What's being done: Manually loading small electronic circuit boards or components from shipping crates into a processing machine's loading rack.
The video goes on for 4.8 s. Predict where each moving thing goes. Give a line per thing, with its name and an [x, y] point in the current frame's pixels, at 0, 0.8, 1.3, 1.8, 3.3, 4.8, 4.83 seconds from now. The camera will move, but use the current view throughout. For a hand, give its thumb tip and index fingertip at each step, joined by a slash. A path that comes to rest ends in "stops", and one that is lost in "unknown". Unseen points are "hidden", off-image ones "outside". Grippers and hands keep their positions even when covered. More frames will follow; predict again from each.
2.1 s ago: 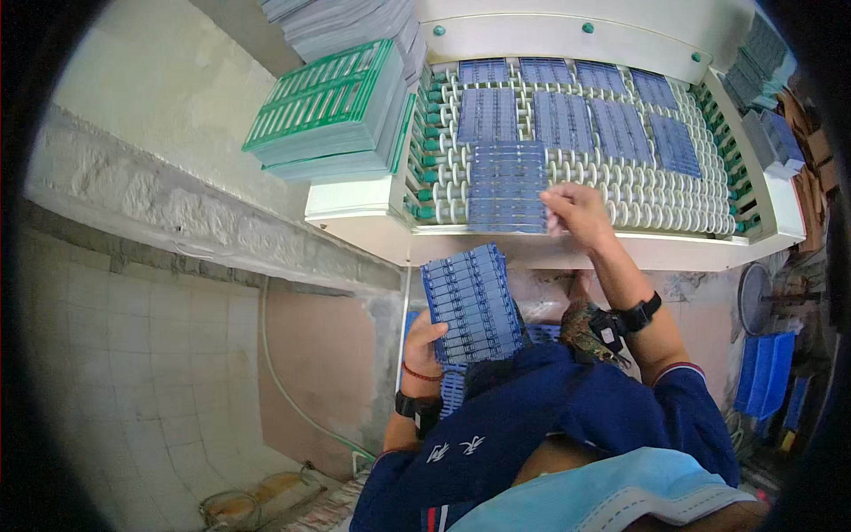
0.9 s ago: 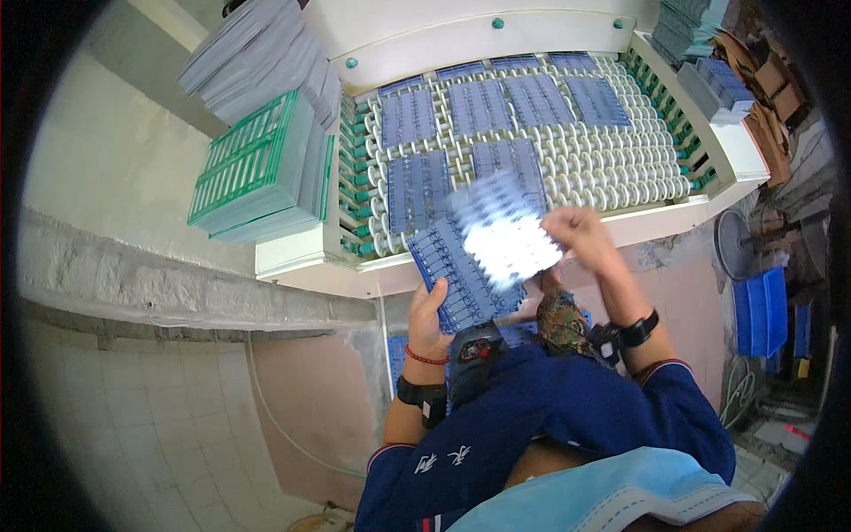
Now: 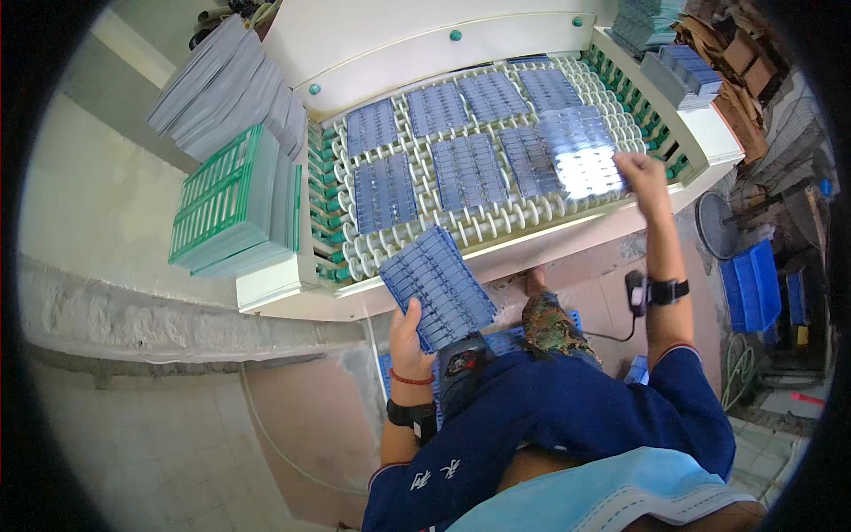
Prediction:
first bunch of blue circuit boards: [437, 287] [438, 297] [439, 291] [400, 352] [436, 297] [448, 297] [447, 297]
blue circuit board: [581, 152] [544, 86] stops
blue circuit board: hidden hidden [443, 281] [410, 227] [374, 166] stops
blue circuit board: hidden hidden hidden hidden [548, 171] [519, 137] [519, 137]
left hand: [416, 301]/[427, 283] [411, 312]/[424, 296] [425, 305]/[431, 287] [379, 375]/[393, 345] [402, 303]/[423, 287] [415, 313]/[431, 295] [414, 314]/[429, 296]
right hand: [616, 164]/[613, 169] [557, 107]/[561, 93] [494, 280]/[500, 279] [454, 234]/[461, 244] [579, 180]/[587, 175] [613, 149]/[621, 143] [606, 150]/[613, 140]

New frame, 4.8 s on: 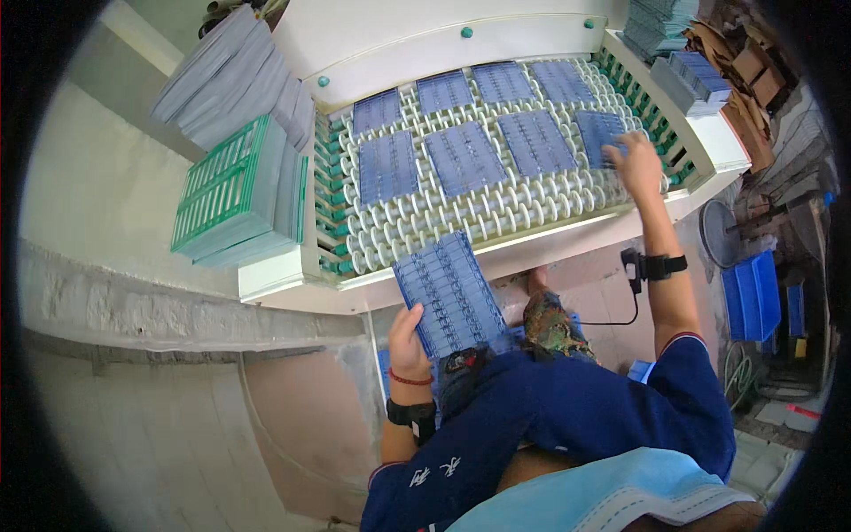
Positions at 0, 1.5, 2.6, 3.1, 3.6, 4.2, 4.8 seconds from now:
first bunch of blue circuit boards: [449, 294] [376, 326] [449, 293] [457, 281] [468, 278] [453, 280] [380, 252]
blue circuit board: [604, 138] [579, 93] stops
blue circuit board: hidden hidden [475, 184] [465, 154] stops
blue circuit board: hidden hidden hidden [514, 231] [548, 90] stops
left hand: [416, 310]/[431, 293] [381, 330]/[390, 310] [417, 298]/[433, 289] [424, 280]/[442, 267] [422, 285]/[441, 276] [405, 288]/[420, 278] [376, 253]/[342, 234]
right hand: [612, 153]/[620, 142] [446, 248]/[455, 257] [500, 234]/[499, 211] [548, 229]/[545, 234] [647, 150]/[653, 149] [708, 95]/[733, 95] [721, 103]/[715, 96]

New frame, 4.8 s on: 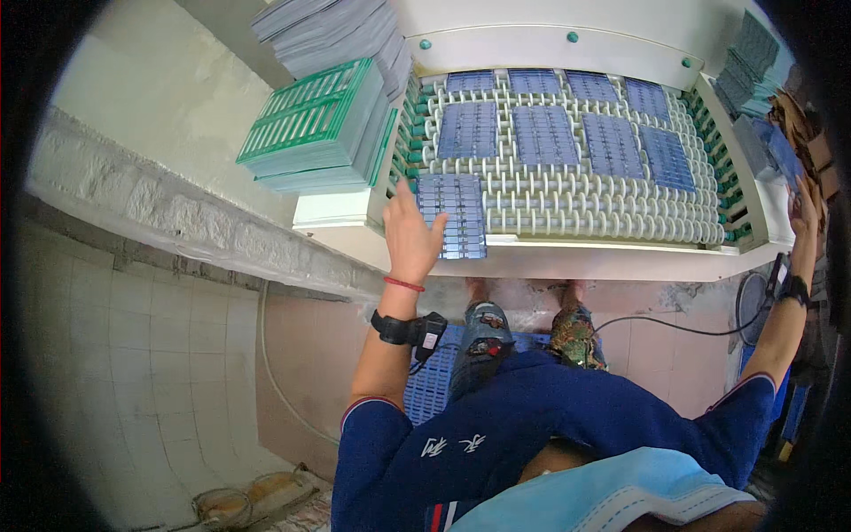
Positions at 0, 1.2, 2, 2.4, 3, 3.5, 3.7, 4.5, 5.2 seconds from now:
first bunch of blue circuit boards: [452, 215] [464, 103] stops
second bunch of blue circuit boards: [781, 152] [490, 270] [495, 265] [494, 268] [493, 270] [496, 279] [487, 279] [456, 287] [454, 293]
blue circuit board: hidden hidden [517, 250] [617, 177] [604, 144] stops
blue circuit board: hidden hidden hidden hidden [620, 195] [656, 157] stops
blue circuit board: hidden hidden hidden hidden hidden hidden [506, 277] [466, 194] [466, 181]
blue circuit board: hidden hidden hidden hidden hidden hidden hidden [438, 292] [549, 175]
left hand: [441, 217]/[414, 190] [466, 282]/[476, 260] [479, 277]/[484, 257] [471, 285]/[474, 265] [470, 282]/[478, 262] [466, 283]/[478, 268] [463, 280]/[477, 266] [434, 293]/[445, 276] [425, 303]/[439, 285]
right hand: [792, 182]/[789, 173] [534, 293]/[540, 298] [542, 273]/[544, 276] [637, 196]/[640, 202] [637, 215]/[632, 221] [626, 219]/[633, 217] [546, 288]/[547, 297] [507, 276]/[511, 283] [485, 224]/[487, 196]

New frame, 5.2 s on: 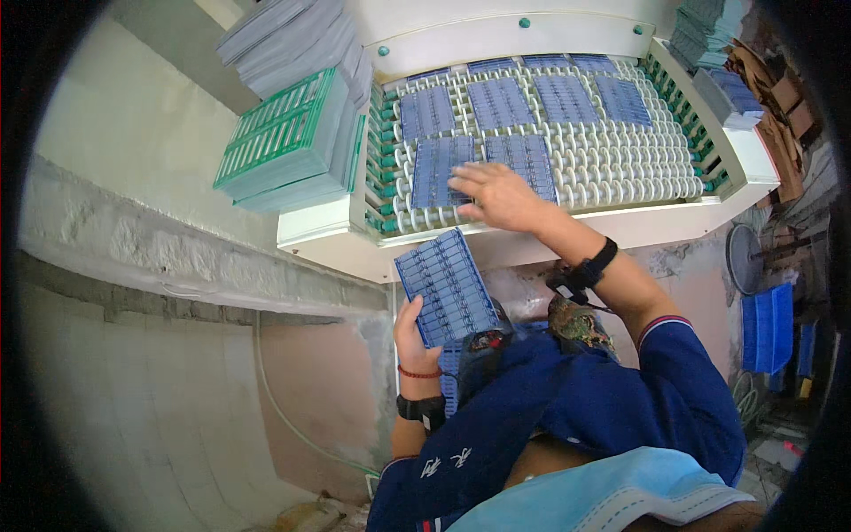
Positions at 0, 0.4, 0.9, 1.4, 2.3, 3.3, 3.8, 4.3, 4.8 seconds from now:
second bunch of blue circuit boards: [447, 287] [456, 280] [487, 259] [492, 264] [474, 304] [478, 289] [460, 290] [441, 301] [452, 287]
blue circuit board: [441, 172] [435, 89] stops
blue circuit board: hidden hidden [541, 207] [562, 77] stops
blue circuit board: hidden hidden hidden hidden hidden [485, 291] [512, 248] [443, 197] [443, 170]
left hand: [420, 303]/[430, 283] [438, 294]/[440, 274] [466, 269]/[469, 250] [468, 278]/[472, 258] [451, 316]/[455, 296] [457, 301]/[461, 283] [441, 302]/[445, 285] [413, 319]/[421, 301] [430, 294]/[440, 274]
right hand: [466, 214]/[463, 187] [491, 230]/[493, 211] [578, 203]/[578, 208] [566, 221]/[571, 215] [625, 183]/[633, 170] [525, 296]/[528, 298] [552, 259]/[555, 266] [479, 207]/[481, 214] [523, 237]/[525, 242]

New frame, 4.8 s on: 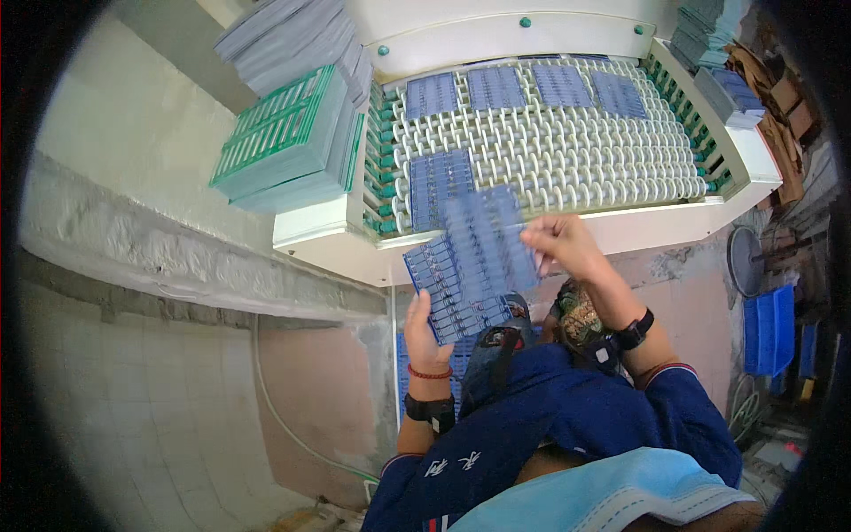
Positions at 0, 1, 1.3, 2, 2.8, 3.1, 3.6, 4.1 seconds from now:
second bunch of blue circuit boards: [452, 290] [483, 266] [473, 265] [486, 268] [498, 238] [492, 255] [494, 246] [448, 202]
blue circuit board: [491, 243] [518, 162] [518, 162] [513, 140] [500, 71] stops
blue circuit board: hidden [521, 231] [585, 139] [606, 95] stops
blue circuit board: hidden hidden hidden hidden [538, 206] [645, 114] [613, 67] [613, 67]
left hand: [429, 296]/[440, 276] [452, 282]/[464, 265] [447, 280]/[459, 265] [452, 285]/[468, 266] [469, 253]/[479, 237] [443, 269]/[470, 249] [454, 258]/[471, 246] [432, 210]/[412, 190]
right hand: [526, 237]/[527, 243] [528, 264]/[527, 265] [608, 169]/[608, 171] [528, 181]/[524, 167] [568, 217]/[567, 223] [663, 133]/[665, 134] [540, 253]/[540, 250] [552, 202]/[554, 209]

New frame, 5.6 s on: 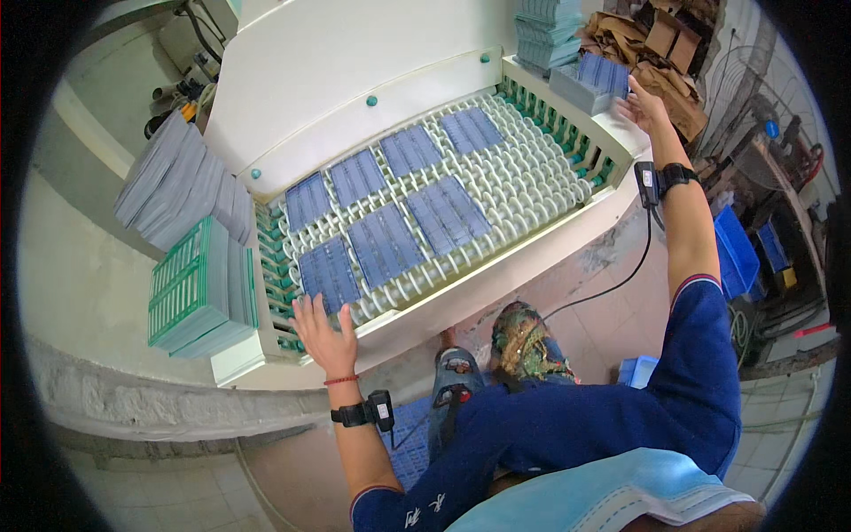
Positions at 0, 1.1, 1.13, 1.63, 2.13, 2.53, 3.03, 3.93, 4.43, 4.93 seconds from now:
second bunch of blue circuit boards: [328, 275] [308, 250] stops
third bunch of blue circuit boards: [604, 74] [403, 315] [403, 317] [387, 341] [390, 346] [351, 395] [344, 391] [362, 359] [365, 358] [378, 357]
blue circuit board: hidden hidden hidden [492, 154] [434, 166] stops
blue circuit board: hidden hidden hidden hidden [392, 339] [382, 276] [318, 291] stops
blue circuit board: hidden hidden hidden hidden hidden hidden hidden hidden [423, 259] [508, 170]
left hand: [343, 312]/[319, 301] [396, 336]/[402, 313] [397, 337]/[401, 314] [375, 365]/[382, 340] [387, 361]/[387, 340] [349, 421]/[354, 389] [350, 413]/[348, 389] [359, 381]/[360, 358] [358, 379]/[358, 357] [369, 382]/[368, 359]
right hand: [626, 83]/[626, 93] [456, 318]/[459, 318] [457, 319]/[459, 317] [531, 161]/[536, 166] [445, 335]/[449, 329] [435, 267]/[440, 273] [388, 315]/[395, 318] [480, 230]/[487, 220] [463, 256]/[462, 257] [509, 204]/[517, 193]

